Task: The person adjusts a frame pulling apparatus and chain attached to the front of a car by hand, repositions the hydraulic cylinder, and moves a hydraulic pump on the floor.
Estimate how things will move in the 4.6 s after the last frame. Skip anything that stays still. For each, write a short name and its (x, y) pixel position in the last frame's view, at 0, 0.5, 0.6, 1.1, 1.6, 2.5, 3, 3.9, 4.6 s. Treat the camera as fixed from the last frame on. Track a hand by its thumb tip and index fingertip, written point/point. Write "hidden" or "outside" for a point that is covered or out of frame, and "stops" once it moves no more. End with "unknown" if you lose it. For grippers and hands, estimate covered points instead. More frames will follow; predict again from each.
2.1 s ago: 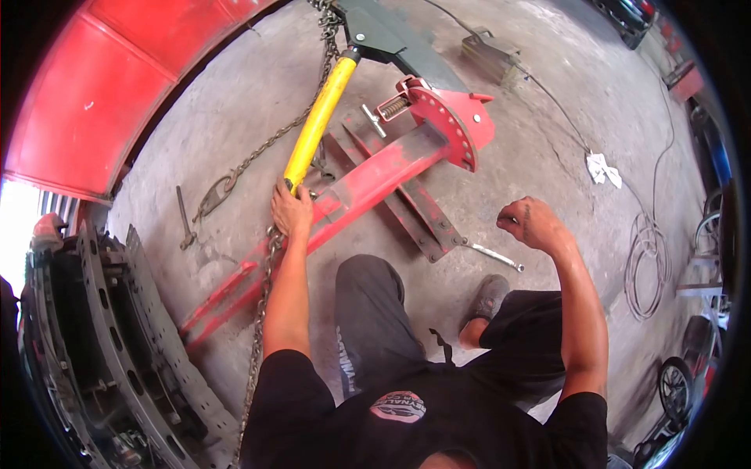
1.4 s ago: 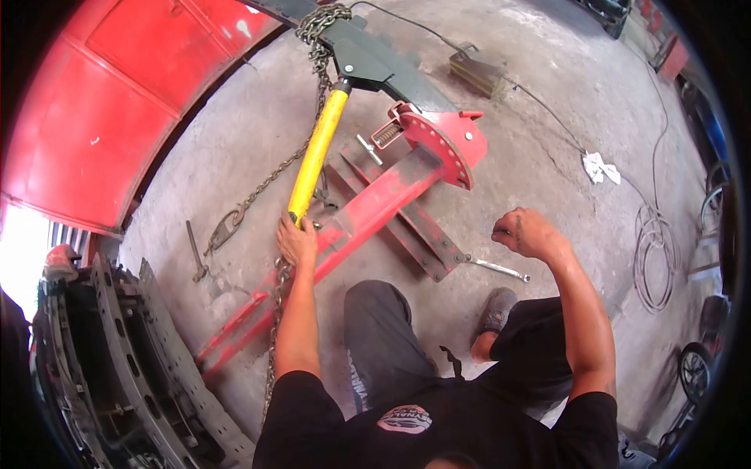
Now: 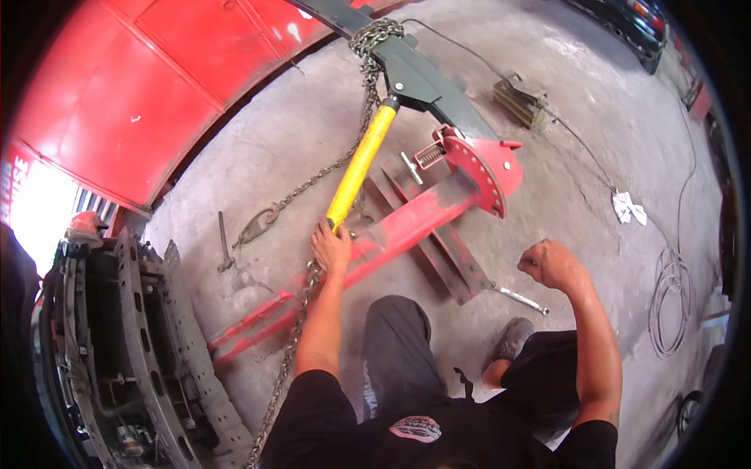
yellow hydraulic cylinder: (360, 162) (364, 162) (363, 162) (365, 163) (369, 164) (365, 143) stops
right hand: (525, 268)/(527, 266) (525, 268)/(527, 265) (525, 268)/(527, 265) (517, 277)/(522, 272) (505, 285)/(515, 279) (671, 312)/(625, 304) unknown

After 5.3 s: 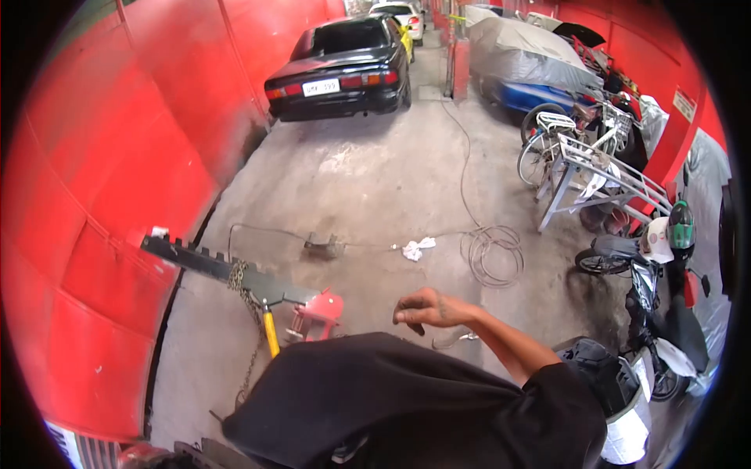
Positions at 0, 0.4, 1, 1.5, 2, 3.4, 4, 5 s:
left hand: (375, 405)/(399, 409) outside outside outside outside outside outside (385, 433)/(385, 436)
right hand: (399, 317)/(402, 323) (430, 324)/(429, 329) (463, 340)/(465, 343) (459, 340)/(461, 342) (459, 342)/(462, 345) (457, 341)/(460, 343) (457, 343)/(461, 346) (447, 332)/(447, 331)

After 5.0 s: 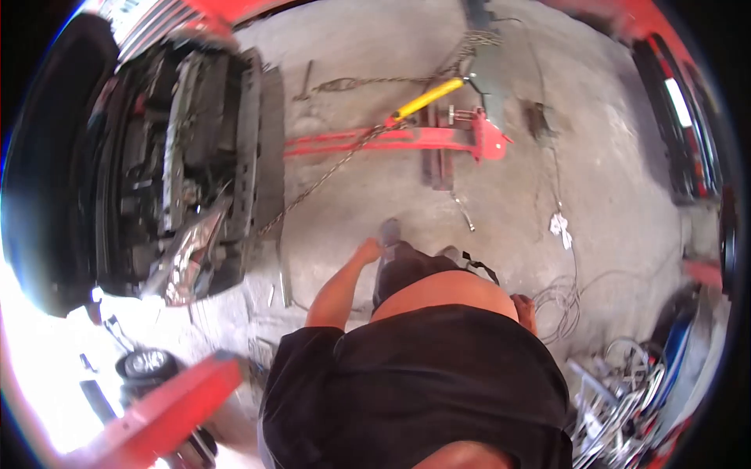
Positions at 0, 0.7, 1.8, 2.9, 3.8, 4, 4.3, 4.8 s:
left hand: (382, 250)/(378, 249) (373, 295)/(374, 295) (378, 296)/(379, 292) (408, 313)/(408, 305) (400, 309)/(401, 302) stops
right hand: (512, 299)/(511, 296) (491, 251)/(489, 255) (476, 238)/(476, 238) (500, 245)/(499, 247) (495, 244)/(495, 245) stops

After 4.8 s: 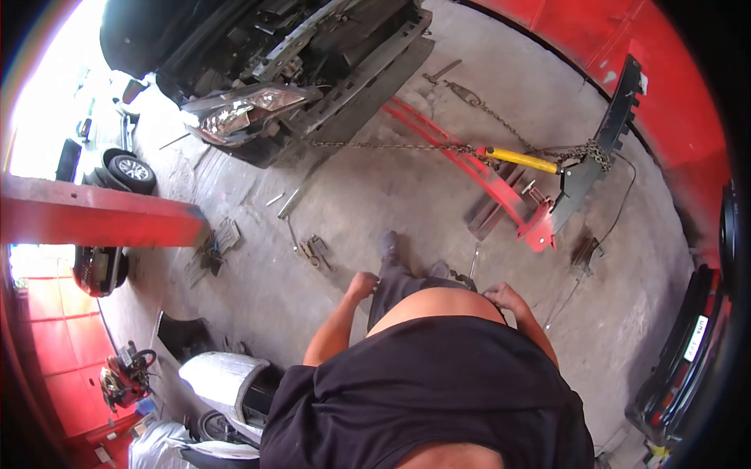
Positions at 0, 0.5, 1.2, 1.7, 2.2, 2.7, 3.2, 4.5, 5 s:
left hand: (374, 283)/(379, 280) (375, 283)/(380, 279) (373, 280)/(381, 276) (376, 276)/(382, 273) (381, 276)/(384, 273) (381, 272)/(383, 274) (380, 269)/(381, 269) (361, 218)/(366, 221) (376, 213)/(380, 215)
right hand: (486, 294)/(485, 295) (484, 298)/(482, 299) (484, 291)/(485, 294) (482, 299)/(482, 297) (497, 293)/(487, 297) (497, 305)/(493, 306) (490, 295)/(488, 294) (447, 292)/(449, 291) (459, 307)/(460, 305)

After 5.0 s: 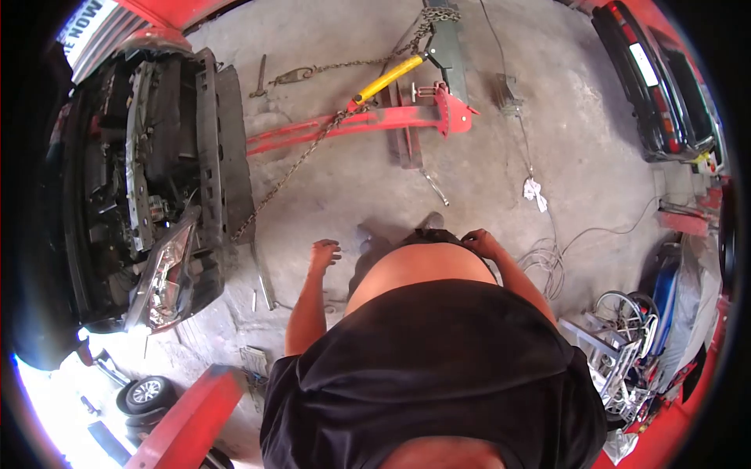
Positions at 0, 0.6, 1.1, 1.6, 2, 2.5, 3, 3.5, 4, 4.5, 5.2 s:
left hand: (335, 246)/(338, 243) (378, 227)/(378, 225) (353, 194)/(354, 194) (337, 142)/(340, 143) (350, 156)/(353, 158) (370, 153)/(370, 155) (449, 184)/(444, 185) (453, 192)/(450, 191) (420, 203)/(418, 199) (389, 224)/(388, 221) (418, 274)/(418, 270)
right hand: (466, 244)/(464, 241) (499, 232)/(496, 234) (474, 212)/(470, 213) (463, 199)/(459, 201) (467, 209)/(463, 208) (503, 204)/(497, 201) (545, 233)/(537, 229) (545, 210)/(536, 205) (528, 212)/(525, 209) (506, 185)/(501, 184) (515, 206)/(503, 206)

